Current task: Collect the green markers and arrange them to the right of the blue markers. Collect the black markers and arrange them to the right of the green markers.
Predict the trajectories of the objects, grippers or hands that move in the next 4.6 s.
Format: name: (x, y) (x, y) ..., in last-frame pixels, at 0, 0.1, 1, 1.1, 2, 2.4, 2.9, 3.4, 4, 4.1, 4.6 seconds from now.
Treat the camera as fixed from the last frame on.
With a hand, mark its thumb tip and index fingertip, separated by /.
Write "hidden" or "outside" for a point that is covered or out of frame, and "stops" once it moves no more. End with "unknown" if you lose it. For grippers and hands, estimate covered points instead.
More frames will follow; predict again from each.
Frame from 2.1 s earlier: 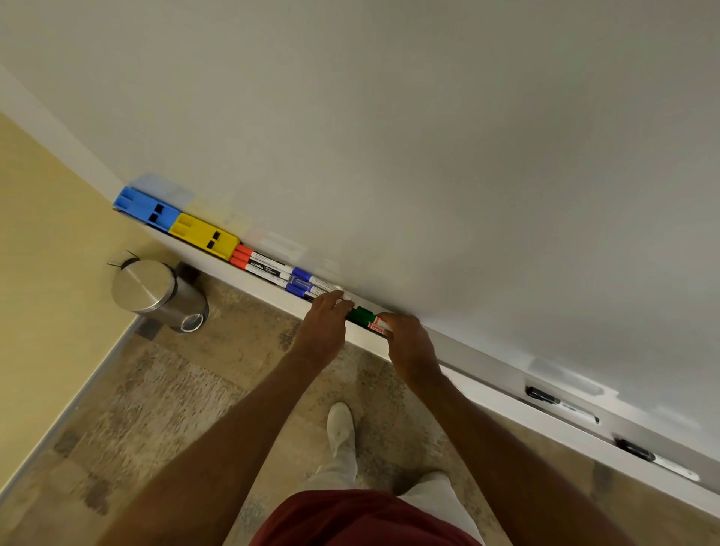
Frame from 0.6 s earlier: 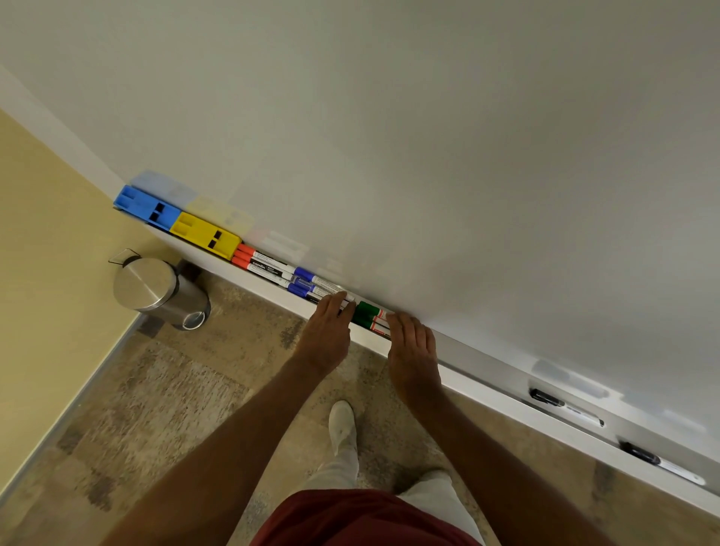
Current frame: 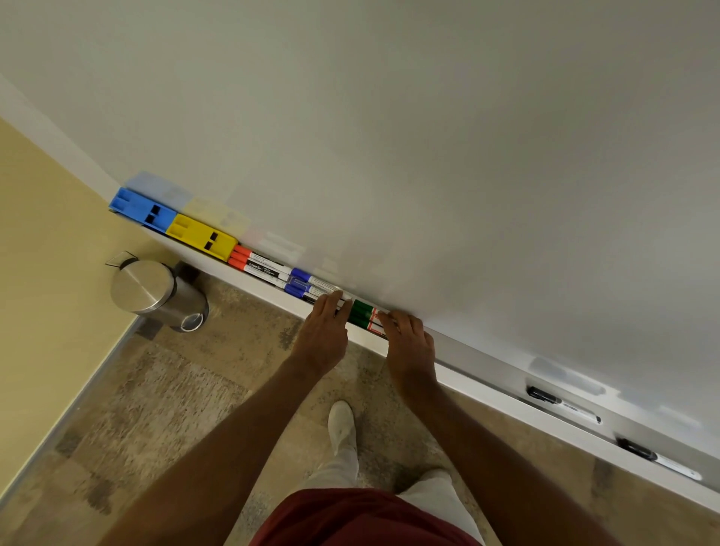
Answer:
black-capped white marker: (564, 404) (564, 404) (564, 404) (564, 404) (564, 404) (564, 406) (567, 409) (570, 418) (624, 447) (631, 453) (639, 450)
black-capped white marker: (659, 459) (659, 459) (659, 459) (659, 459) (659, 459) (669, 464) (654, 457) (652, 458) outside outside outside
left hand: (343, 331)/(345, 298) (343, 331)/(345, 298) (344, 334)/(350, 305) (343, 333)/(349, 305) (466, 384)/(476, 366) (564, 426)/(572, 407) (578, 430)/(581, 414) (586, 429)/(586, 421) (648, 457)/(646, 452) (657, 464)/(655, 459) (653, 460)/(661, 455)
right hand: (392, 348)/(385, 317) (390, 347)/(382, 315) (392, 356)/(382, 325) (391, 352)/(381, 324) (532, 414)/(524, 387) (652, 474)/(649, 442) (686, 491)/(687, 459) (694, 480)/(680, 459) outside outside outside

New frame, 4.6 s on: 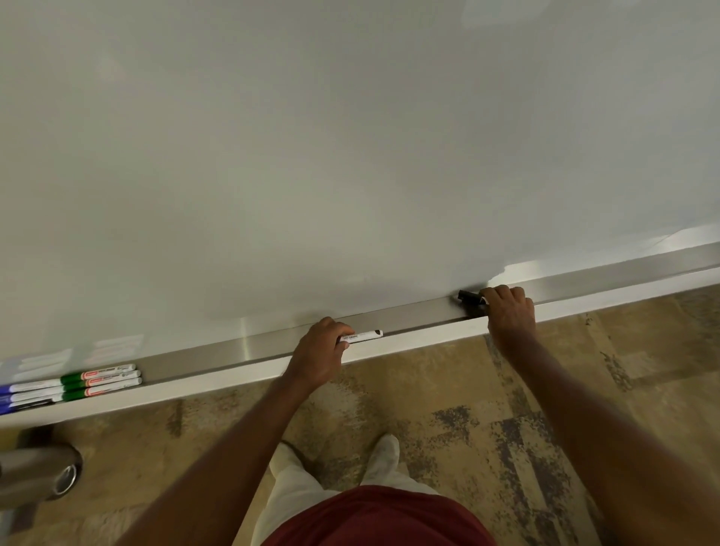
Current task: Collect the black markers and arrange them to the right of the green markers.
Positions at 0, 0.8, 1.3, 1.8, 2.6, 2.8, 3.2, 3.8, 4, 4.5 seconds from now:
black-capped white marker: (348, 339) (215, 368) (172, 373) (163, 375) (167, 375) (167, 375) (168, 374) (159, 376) stops
black-capped white marker: (489, 302) (277, 345) (203, 355) (184, 361) (177, 364) (176, 364) (174, 365) (157, 367) stops
black-capped white marker: (489, 297) (278, 339) (204, 350) (186, 357) (177, 357) (177, 355) (173, 357) (156, 360) stops
left hand: (344, 342)/(352, 334) (201, 373)/(214, 359) (146, 383)/(168, 364) (130, 392)/(140, 377) (119, 407)/(125, 380) (117, 407)/(121, 378) (103, 408)/(103, 378) (68, 409)/(60, 382) (65, 411)/(55, 385) (66, 415)/(57, 386)
right hand: (497, 310)/(485, 296) (281, 350)/(259, 333) (211, 361)/(192, 346) (190, 367)/(176, 354) (186, 371)/(175, 352) (187, 373)/(181, 351) (192, 370)/(187, 351) (187, 372)/(179, 352) (185, 372)/(182, 352) (183, 374)/(175, 352)

